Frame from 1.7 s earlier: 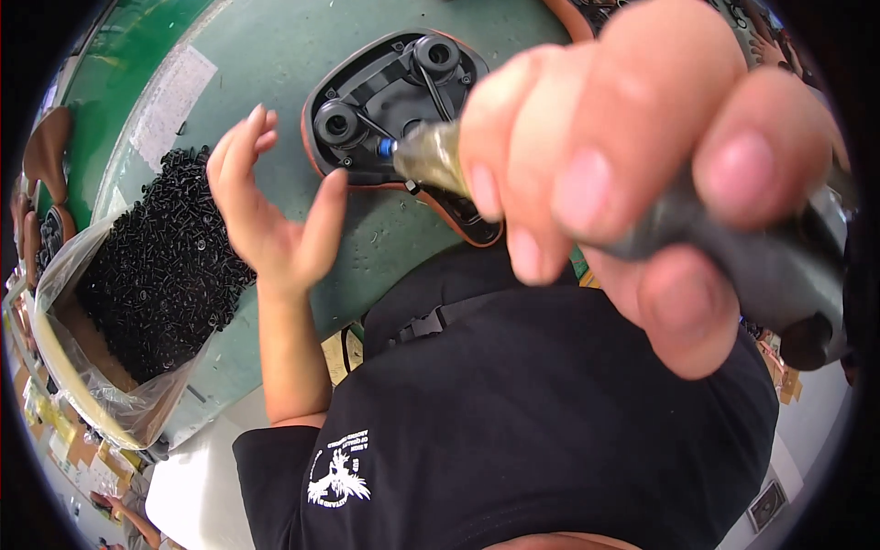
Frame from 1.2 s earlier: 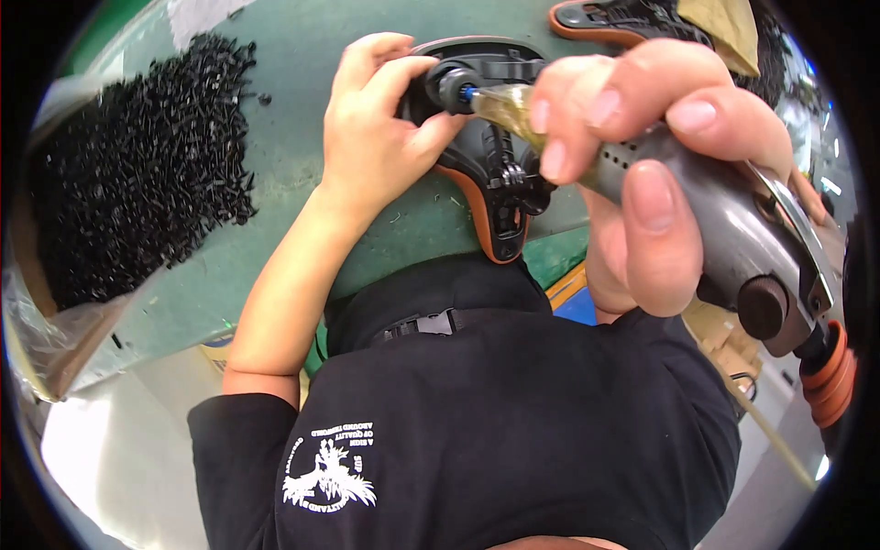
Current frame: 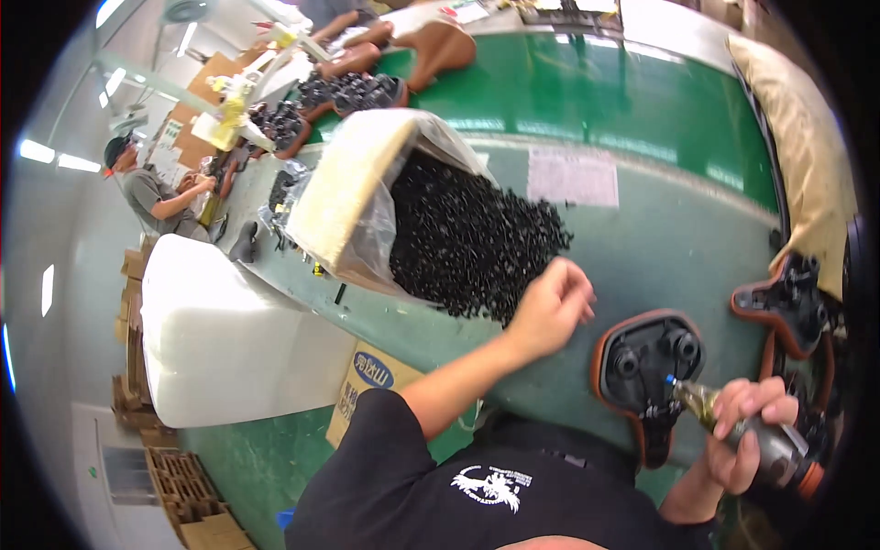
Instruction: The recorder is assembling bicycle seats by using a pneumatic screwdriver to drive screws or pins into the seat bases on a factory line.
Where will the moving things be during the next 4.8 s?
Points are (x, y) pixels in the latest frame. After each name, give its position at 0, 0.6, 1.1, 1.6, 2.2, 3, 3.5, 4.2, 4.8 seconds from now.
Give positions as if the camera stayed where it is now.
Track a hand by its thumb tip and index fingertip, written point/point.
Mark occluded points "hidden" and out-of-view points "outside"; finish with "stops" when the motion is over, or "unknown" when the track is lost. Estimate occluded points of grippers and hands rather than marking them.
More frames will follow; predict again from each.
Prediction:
pneumatic screwdriver: (749, 433) (753, 457) (773, 445) (770, 432) (765, 426) (748, 386) (776, 405) (797, 394) (710, 373)
brown bicycle seat with black base: (649, 374) (649, 374) (648, 383) (647, 387) (648, 387) (642, 399) (643, 369) (497, 75) (497, 75)
brown bicycle seat with black base: (797, 385) (797, 385) (797, 385) (797, 385) (797, 385) (797, 385) (797, 385) (814, 327) (640, 350)
left hand: (590, 289)/(588, 290) (661, 386)/(670, 389) (660, 363)/(685, 337) (662, 374)/(672, 343) (655, 359)/(677, 334) (660, 373)/(675, 346) (648, 336)/(668, 312) (527, 262)/(519, 254) (568, 286)/(563, 282)
right hand: (742, 441)/(765, 414) (755, 459)/(783, 430) (771, 454)/(794, 429) (764, 439)/(786, 413) (765, 454)/(795, 411) (708, 357)/(727, 348) (743, 373)/(767, 350) (783, 390)/(795, 369) (700, 378)/(694, 355)

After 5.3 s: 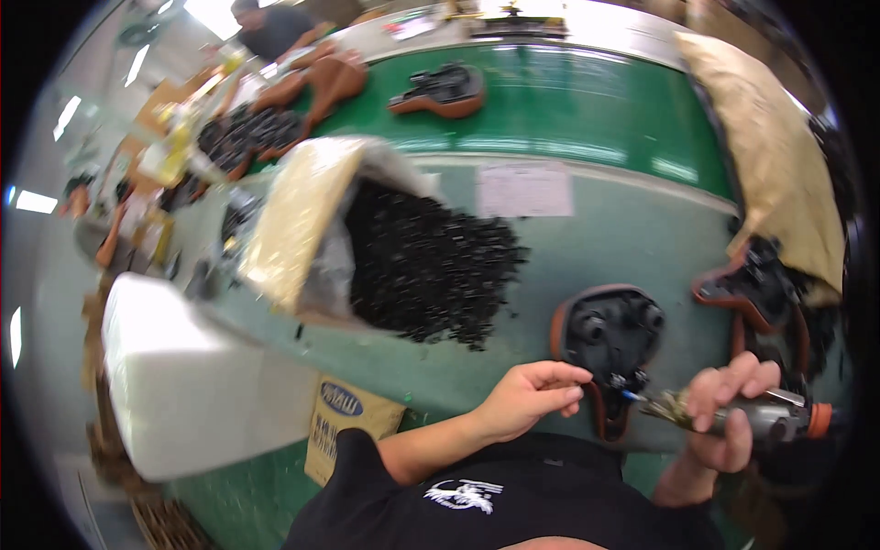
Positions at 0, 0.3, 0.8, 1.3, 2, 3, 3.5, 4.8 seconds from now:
pneumatic screwdriver: (736, 415) (729, 429) (714, 412) (707, 418) (627, 356) (679, 394) (718, 436) (697, 362)
brown bicycle seat with black base: (608, 346) (608, 346) (608, 346) (608, 346) (595, 345) (605, 355) (605, 355) (598, 374)
left hand: (570, 391)/(584, 378) (561, 400)/(572, 391) (567, 391)/(574, 392) (571, 353)/(572, 306) (576, 337)/(576, 307) (516, 317)/(511, 301) (598, 383)/(611, 372) (617, 355)/(626, 326)
right hand: (730, 420)/(750, 386) (678, 434)/(705, 408) (661, 413)/(685, 386) (684, 408)/(711, 369) (615, 355)/(616, 315) (688, 411)/(696, 371) (724, 474)/(757, 445) (644, 341)/(659, 334)

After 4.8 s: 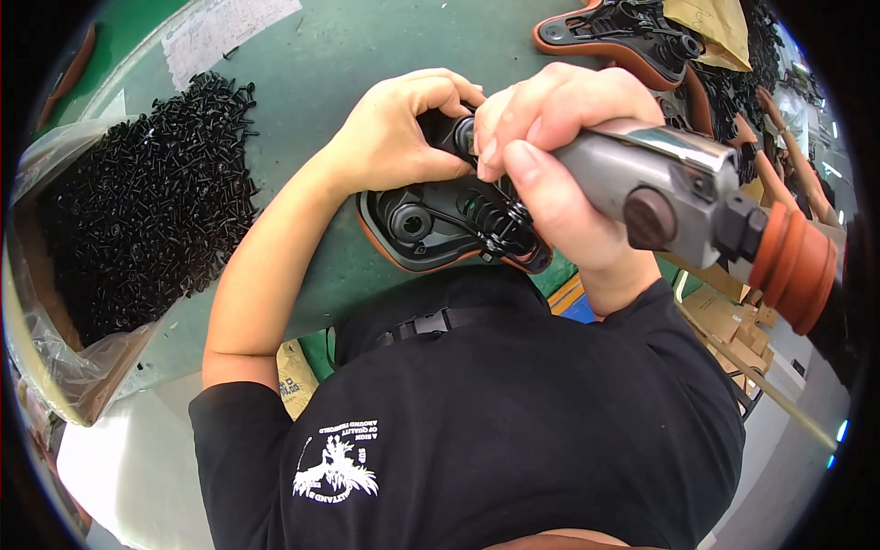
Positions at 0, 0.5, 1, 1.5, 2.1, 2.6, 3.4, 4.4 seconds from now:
pneumatic screwdriver: (639, 186) (688, 151) (598, 68) (620, 200) (665, 378) (669, 333) (678, 373) (450, 346)
brown bicycle seat with black base: (440, 206) (290, 41) hidden hidden hidden hidden hidden hidden
brown bicycle seat with black base: (622, 39) (622, 39) (576, 23) (427, 179) stops
left hand: (458, 161)/(455, 117) (251, 8)/(225, 5) (265, 101)/(256, 99) (277, 116)/(272, 118) (462, 269)/(477, 243) (482, 283)/(497, 258) (385, 245)/(328, 205) (400, 192)/(364, 170)
right hand: (505, 151)/(537, 137) (661, 121)/(671, 109) (578, 54)/(579, 33) (587, 212)/(589, 170) (678, 379)/(730, 355) (692, 388)/(719, 308) (674, 436)/(729, 412) (452, 340)/(439, 327)

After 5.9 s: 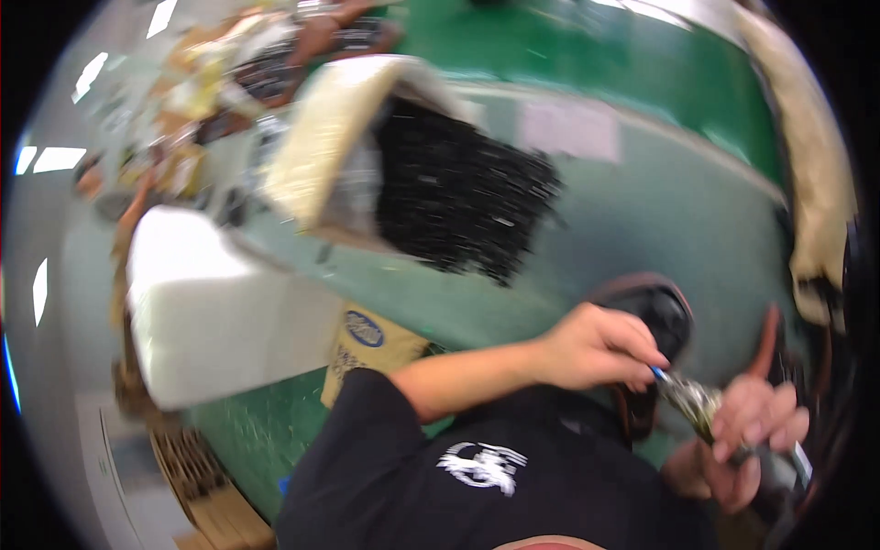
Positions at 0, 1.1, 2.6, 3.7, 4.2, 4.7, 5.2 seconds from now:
pneumatic screwdriver: (736, 429) (748, 376) (730, 284) (720, 401) (771, 465) (741, 428) (731, 423)
brown bicycle seat with black base: (643, 330) (635, 354) hidden hidden hidden hidden hidden
brown bicycle seat with black base: (781, 360) (781, 360) (750, 280) (641, 315) stops
left hand: (637, 381)/(658, 365) (653, 332)/(666, 310) (652, 468)/(697, 434) (548, 196)/(545, 194) (566, 236)/(566, 220) (585, 268)/(587, 258) (599, 328)/(620, 333)
right hand: (738, 469)/(767, 444) (722, 355)/(743, 328) (717, 270)/(725, 261) (696, 386)/(709, 377) (729, 448)/(760, 432) (737, 458)/(771, 427) (723, 478)/(777, 427)

